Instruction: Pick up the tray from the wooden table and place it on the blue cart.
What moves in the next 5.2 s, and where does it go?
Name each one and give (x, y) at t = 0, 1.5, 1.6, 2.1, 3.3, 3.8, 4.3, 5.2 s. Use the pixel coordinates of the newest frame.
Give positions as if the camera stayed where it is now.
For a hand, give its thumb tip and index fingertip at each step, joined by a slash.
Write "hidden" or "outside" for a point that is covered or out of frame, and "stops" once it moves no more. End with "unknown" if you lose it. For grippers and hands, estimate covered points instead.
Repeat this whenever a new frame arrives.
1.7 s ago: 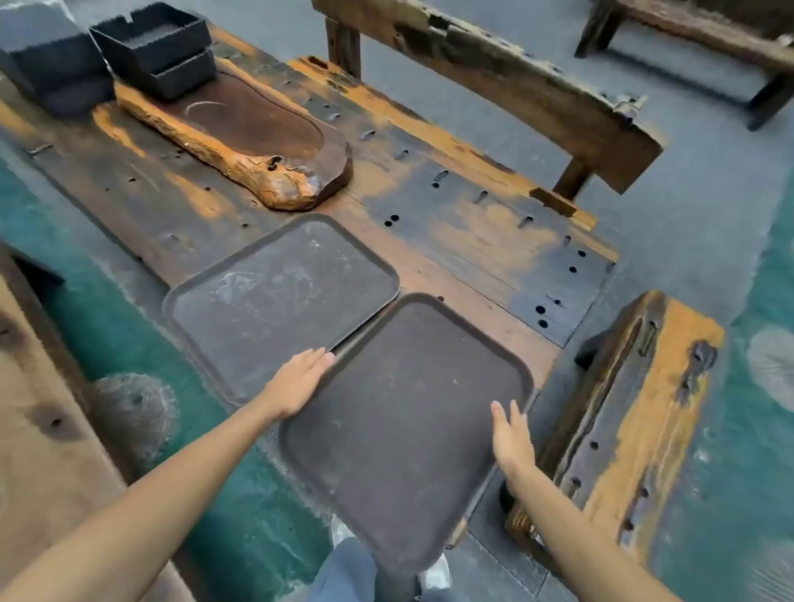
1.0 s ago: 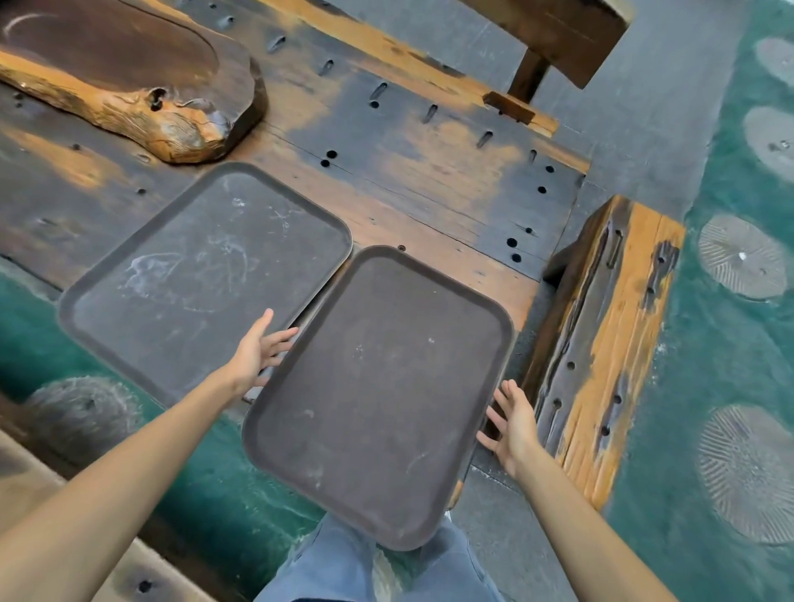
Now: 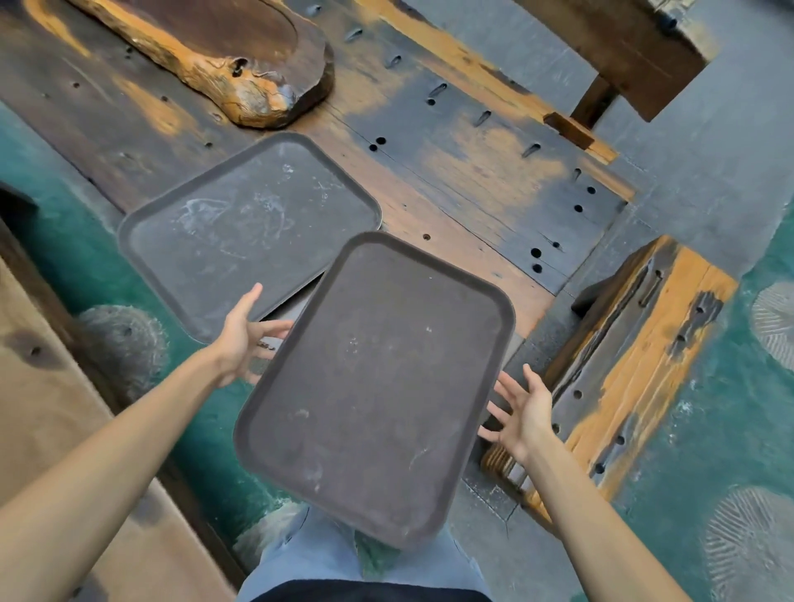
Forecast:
dark brown plastic tray: (377, 387) outside outside hidden hidden hidden hidden hidden
left hand: (262, 288)/(299, 331) outside unknown
right hand: (520, 368)/(488, 372) outside outside outside outside outside unknown

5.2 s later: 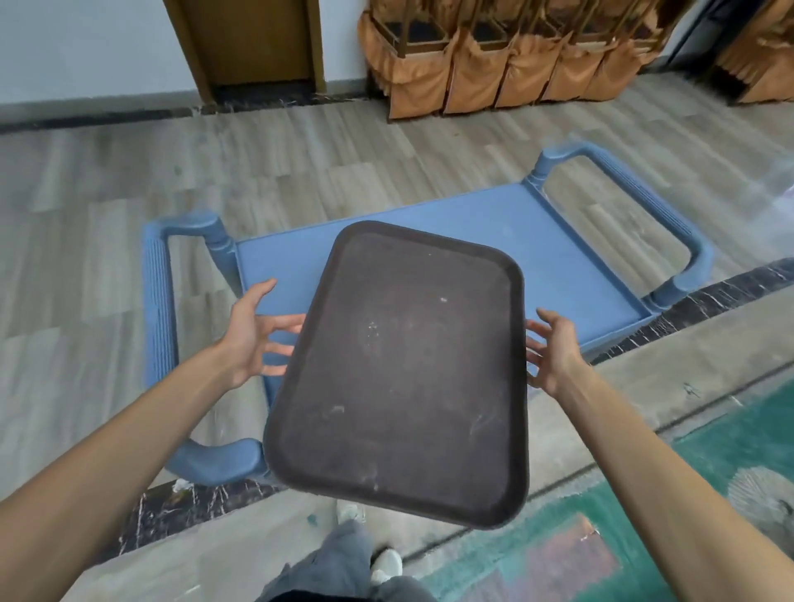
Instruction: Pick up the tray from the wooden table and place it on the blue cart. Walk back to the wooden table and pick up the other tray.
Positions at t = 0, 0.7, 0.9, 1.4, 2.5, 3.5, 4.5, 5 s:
dark brown plastic tray: (403, 367) (319, 309) (317, 316) (323, 315) (335, 320) hidden hidden hidden
left hand: (276, 284)/(314, 327) (209, 265)/(248, 292) (208, 272)/(246, 296) (220, 279)/(243, 301) (196, 420)/(125, 414) outside unknown
right hand: (535, 316)/(513, 323) (425, 258)/(411, 270) (424, 264)/(410, 277) (431, 265)/(414, 277) (279, 368)/(254, 330) outside outside unknown

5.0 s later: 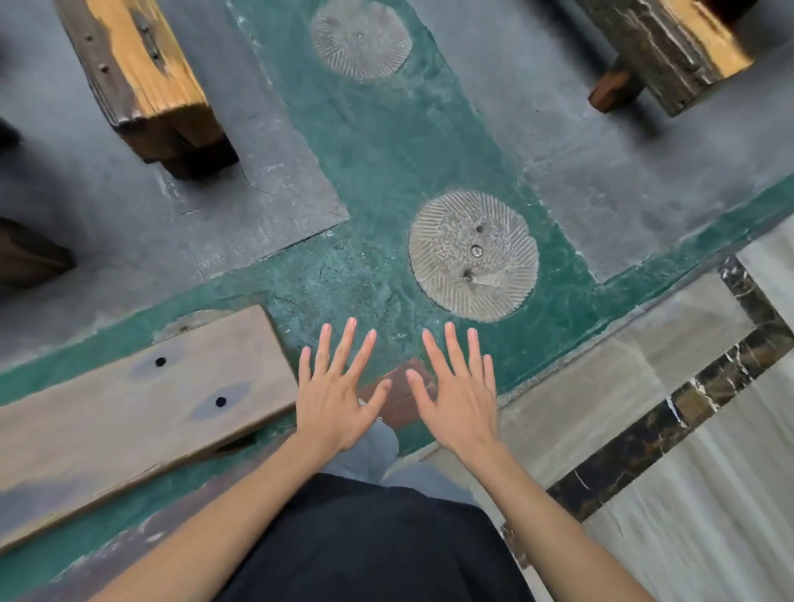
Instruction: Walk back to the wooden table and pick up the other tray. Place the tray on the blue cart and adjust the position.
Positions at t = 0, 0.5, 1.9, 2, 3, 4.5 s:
left hand: (385, 380)/(369, 331) (272, 252)/(233, 219) outside outside outside outside
right hand: (415, 369)/(431, 330) (304, 215)/(305, 176) outside outside outside outside

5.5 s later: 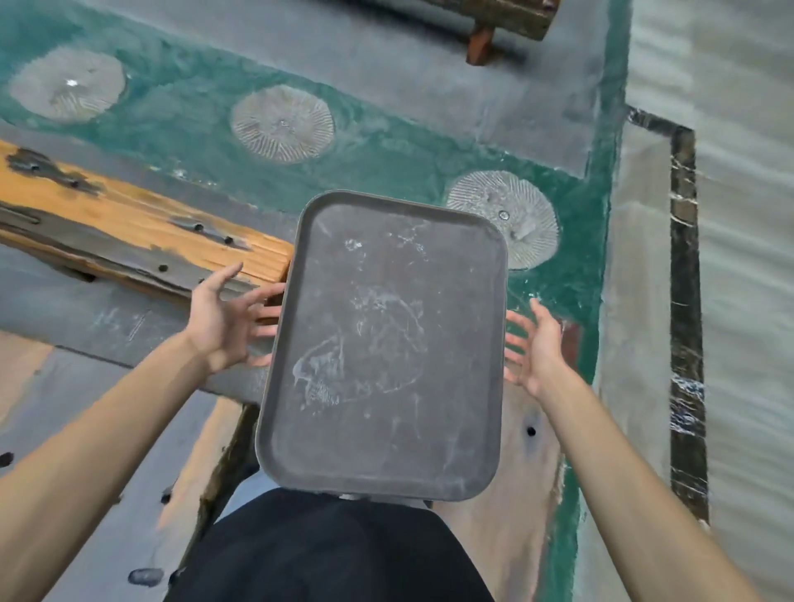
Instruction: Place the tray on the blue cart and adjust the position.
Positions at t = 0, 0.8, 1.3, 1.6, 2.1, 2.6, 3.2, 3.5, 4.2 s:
gray-brown tray with white stains: (385, 343) (536, 207) (652, 218) (709, 245) (787, 309) outside outside outside outside
left hand: (246, 269)/(291, 293) (499, 92)/(500, 131) (661, 108)/(649, 146) (746, 134)/(722, 175) outside outside outside outside outside
right hand: (528, 300)/(497, 314) (673, 246)/(635, 239) (763, 276)/(734, 270) outside/(792, 310) outside outside outside outside outside

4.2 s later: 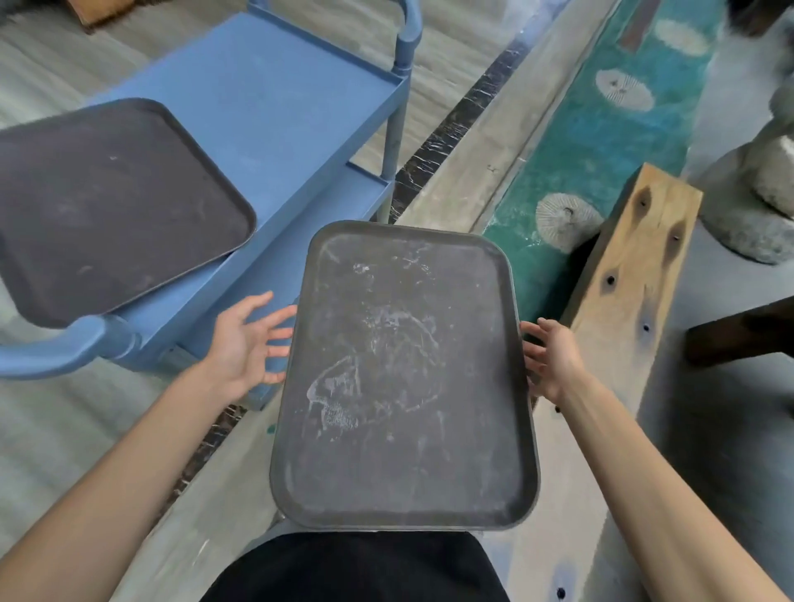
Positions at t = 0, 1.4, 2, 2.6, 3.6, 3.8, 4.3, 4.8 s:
gray-brown tray with white stains: (406, 370) (321, 100) (285, 78) (285, 79) (288, 72) stops
left hand: (274, 296)/(307, 312) (201, 70)/(233, 90) (179, 47)/(209, 76) (186, 58)/(209, 74) (159, 78)/(188, 86) (108, 107)/(144, 112) outside outside
right hand: (536, 323)/(511, 326) (375, 32)/(365, 31) (332, 15)/(325, 24) (332, 19)/(330, 32) (293, 27)/(285, 54) (259, 28)/(252, 63) (211, 110)/(206, 140) (204, 114)/(197, 137)

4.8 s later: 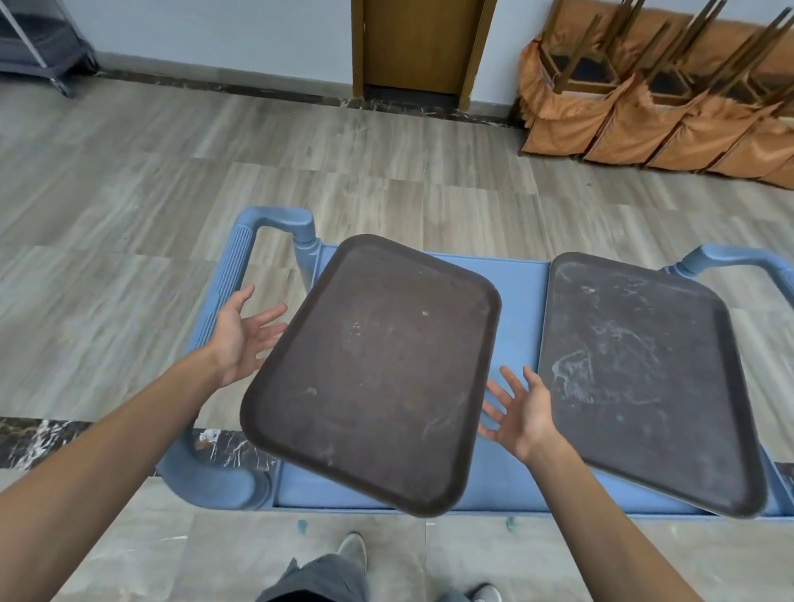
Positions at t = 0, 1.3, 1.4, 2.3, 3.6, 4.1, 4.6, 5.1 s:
dark brown plastic tray: (376, 370) (402, 367) (406, 366) (397, 368) (388, 370) stops
gray-brown tray with white stains: (648, 375) (648, 375) (648, 375) (648, 375) (648, 375) (632, 375) (637, 374) (627, 382)
left hand: (252, 285)/(291, 308) (319, 345)/(337, 348) (362, 404)/(352, 374) (365, 520)/(385, 498) (530, 372)/(517, 344) (557, 317)/(550, 316) (545, 300)/(551, 321) (537, 322)/(538, 340)
right hand: (522, 368)/(496, 367) (524, 351)/(509, 343) (498, 379)/(492, 364) (418, 518)/(396, 491) (659, 394)/(661, 376) outside/(767, 364) outside/(765, 340) (788, 333)/(738, 332)

